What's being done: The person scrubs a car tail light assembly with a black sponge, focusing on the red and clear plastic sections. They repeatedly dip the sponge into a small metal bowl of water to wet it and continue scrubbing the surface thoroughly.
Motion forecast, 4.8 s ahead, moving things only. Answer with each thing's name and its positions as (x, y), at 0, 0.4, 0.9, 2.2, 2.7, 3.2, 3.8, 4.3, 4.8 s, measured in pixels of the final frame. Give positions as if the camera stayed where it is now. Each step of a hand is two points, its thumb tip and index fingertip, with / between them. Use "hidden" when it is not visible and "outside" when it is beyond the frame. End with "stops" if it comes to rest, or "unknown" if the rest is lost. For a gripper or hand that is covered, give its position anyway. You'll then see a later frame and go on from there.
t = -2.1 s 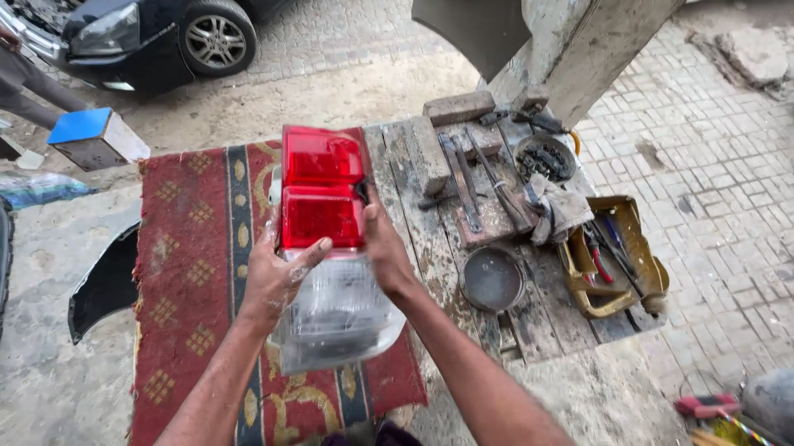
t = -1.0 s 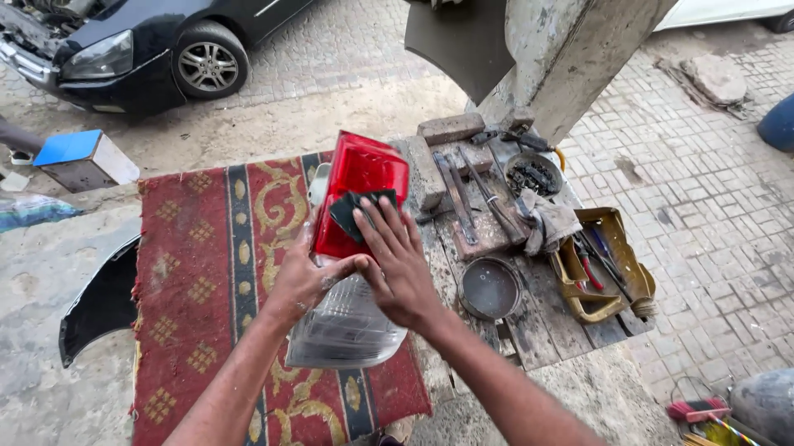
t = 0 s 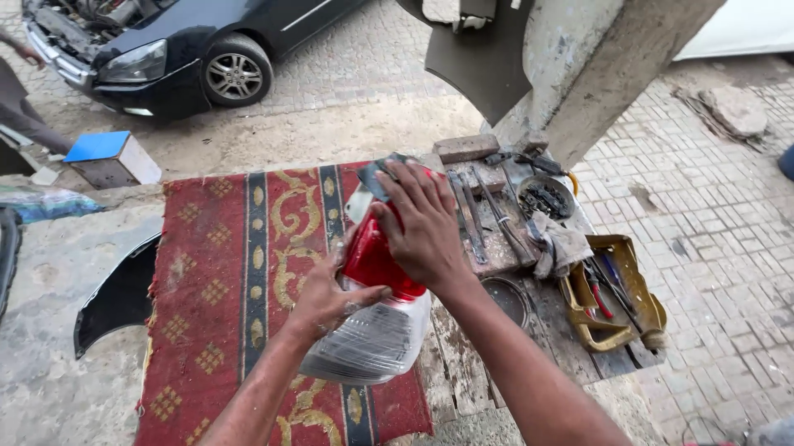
red and clear car tail light: (376, 275) (384, 276) (389, 271) (362, 276) (350, 274) (353, 268) (357, 264) (366, 261) (356, 262)
black sanding sponge: (385, 175) (406, 157) (416, 173) (422, 195) (410, 195) (398, 194) (368, 195) (344, 209) (372, 229)
left hand: (396, 294)/(363, 226) (398, 290)/(372, 229) (402, 293)/(375, 224) (363, 300)/(327, 232) (359, 291)/(322, 239) (362, 272)/(328, 226) (370, 259)/(347, 229) (366, 267)/(340, 229) (373, 265)/(336, 218)
right hand: (372, 209)/(378, 175) (387, 189)/(391, 166) (391, 220)/(393, 209) (438, 176)/(420, 172) (399, 242)/(399, 234) (373, 211)/(395, 195) (360, 238)/(363, 199) (321, 253)/(329, 213) (365, 275)/(364, 232)

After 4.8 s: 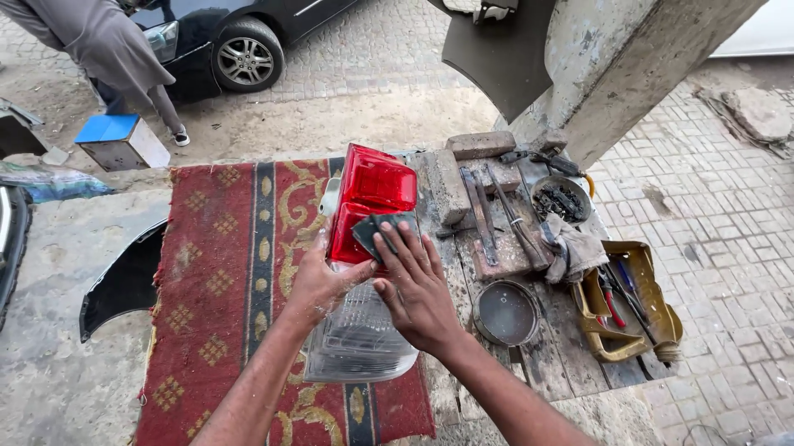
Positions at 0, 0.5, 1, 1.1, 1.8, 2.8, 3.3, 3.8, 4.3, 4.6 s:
red and clear car tail light: (362, 265) (380, 258) (375, 257) (375, 254) (376, 260) (376, 261) (374, 265) (375, 262) (389, 267) (400, 276)
black sanding sponge: (382, 233) (369, 204) (394, 219) (399, 213) (399, 241) (381, 271) (432, 227) (382, 222) (394, 172) (418, 146)
left hand: (380, 269)/(344, 218) (398, 257)/(378, 225) (392, 257)/(356, 209) (400, 254)/(361, 207) (395, 258)/(354, 202) (365, 209)/(361, 200) (394, 260)/(361, 223) (386, 264)/(362, 212) (412, 269)/(381, 211) (423, 283)/(395, 215)
right hand: (373, 281)/(373, 237) (367, 235)/(365, 201) (387, 257)/(387, 221) (391, 255)/(393, 217) (389, 302)/(394, 254) (373, 303)/(382, 263) (417, 248)/(434, 213) (371, 258)/(379, 214) (384, 208)/(394, 165) (410, 165)/(417, 143)

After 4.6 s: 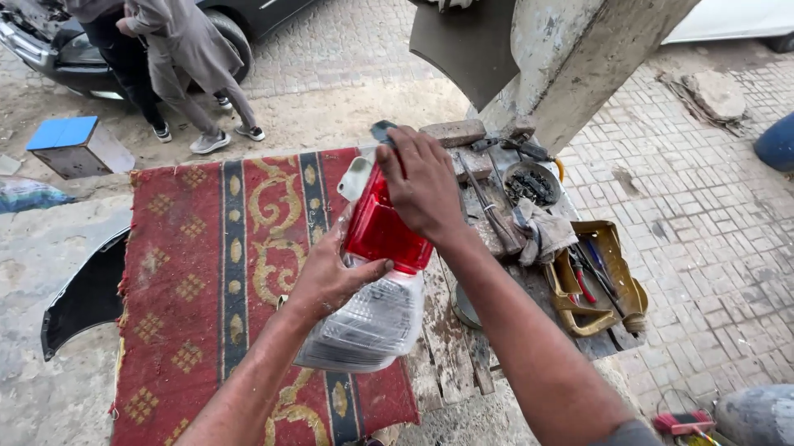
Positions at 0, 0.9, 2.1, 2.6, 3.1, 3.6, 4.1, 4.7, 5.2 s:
red and clear car tail light: (375, 265) (383, 255) (394, 263) (402, 263) (400, 254) (395, 244) (376, 240) (361, 235) (338, 249)
black sanding sponge: (386, 133) (379, 199) (435, 129) (447, 133) (385, 218) (400, 219) (374, 230) (358, 271) (373, 251)
left hand: (398, 271)/(367, 204) (399, 270)/(376, 216) (413, 269)/(350, 193) (421, 268)/(358, 185) (418, 263)/(357, 185) (375, 202)/(385, 198) (347, 175)/(392, 207) (374, 212)/(337, 210) (339, 232)/(314, 223)
right hand: (378, 152)/(386, 131) (378, 226)/(369, 213) (409, 159)/(406, 161) (413, 168)/(412, 164) (376, 239)/(369, 220) (393, 256)/(384, 221) (375, 260)/(375, 225) (342, 333)/(327, 297) (370, 298)/(374, 251)

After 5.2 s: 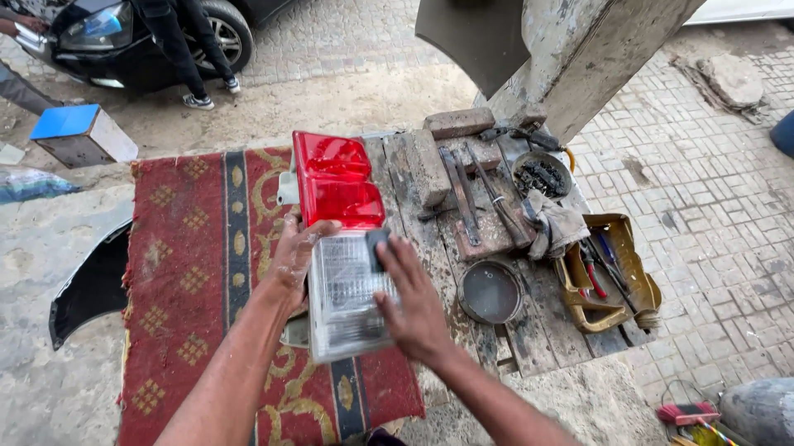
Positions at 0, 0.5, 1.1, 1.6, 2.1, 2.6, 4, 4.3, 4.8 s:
red and clear car tail light: (342, 245) (341, 261) (344, 264) (353, 270) (351, 266) (319, 277) (296, 282) (299, 283) (288, 284)
black sanding sponge: (378, 248) (397, 251) (404, 241) (392, 152) (399, 152) (405, 274) (359, 330) (342, 320) (326, 322)
left hand: (343, 228)/(317, 218) (358, 269)/(327, 225) (356, 288)/(323, 241) (370, 293)/(340, 240) (369, 301)/(343, 241) (314, 293)/(294, 242) (254, 305)/(249, 283) (262, 328)/(258, 318) (253, 314)/(230, 288)
right hand: (376, 297)/(379, 247) (389, 261)/(394, 235) (398, 248)/(402, 222) (377, 178)/(388, 144) (414, 163)/(405, 134) (412, 273)/(401, 259) (382, 319)/(369, 308) (377, 308)/(365, 292) (356, 309)/(367, 291)

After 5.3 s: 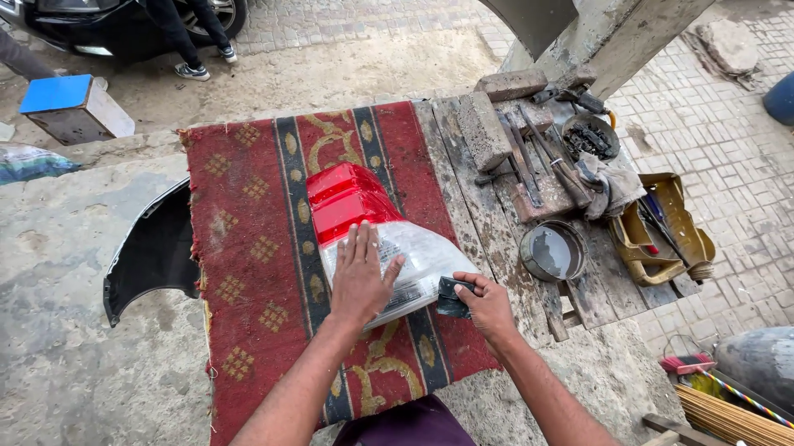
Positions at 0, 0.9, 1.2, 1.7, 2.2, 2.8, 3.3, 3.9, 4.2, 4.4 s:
red and clear car tail light: (375, 245) (377, 240) (375, 243) (386, 239) stops
black sanding sponge: (454, 297) (483, 268) (506, 265) (487, 259) (451, 231) (450, 242) (450, 242) (487, 231) (561, 233) (548, 244)
left hand: (405, 255)/(375, 232) (437, 250)/(418, 232) (451, 270)/(448, 253) (425, 246)/(399, 224) (432, 275)/(392, 221) stops
right hand: (457, 290)/(457, 273) (472, 269)/(466, 255) (493, 267)/(486, 257) (473, 256)/(472, 247) (446, 230)/(446, 222) (538, 268)/(543, 262) (504, 246)/(501, 242) (481, 226)/(481, 220) (570, 226)/(570, 231) (551, 256)/(551, 258)

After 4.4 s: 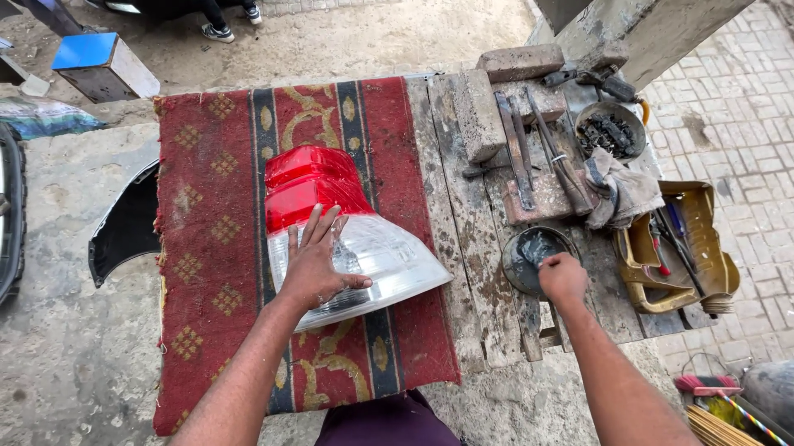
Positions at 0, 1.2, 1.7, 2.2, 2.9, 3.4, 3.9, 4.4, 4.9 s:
red and clear car tail light: (339, 238) (322, 241) (310, 240) (313, 243) (324, 244) (328, 244) (325, 246) (317, 243) (310, 243)
left hand: (379, 283)/(346, 217) (287, 231)/(304, 223) (279, 233)/(298, 224) (290, 243)/(299, 225) (300, 259)/(299, 232) (306, 260)/(300, 229) (291, 260)/(300, 236) (263, 250)/(287, 237) (203, 244)/(249, 233)
right hand: (543, 263)/(544, 265) (353, 232)/(361, 218) (339, 295)/(359, 254) (391, 262)/(416, 247) (396, 278)/(413, 262) (410, 289)/(431, 275) (387, 265)/(412, 245) (312, 250)/(337, 218) (269, 266)/(285, 233)

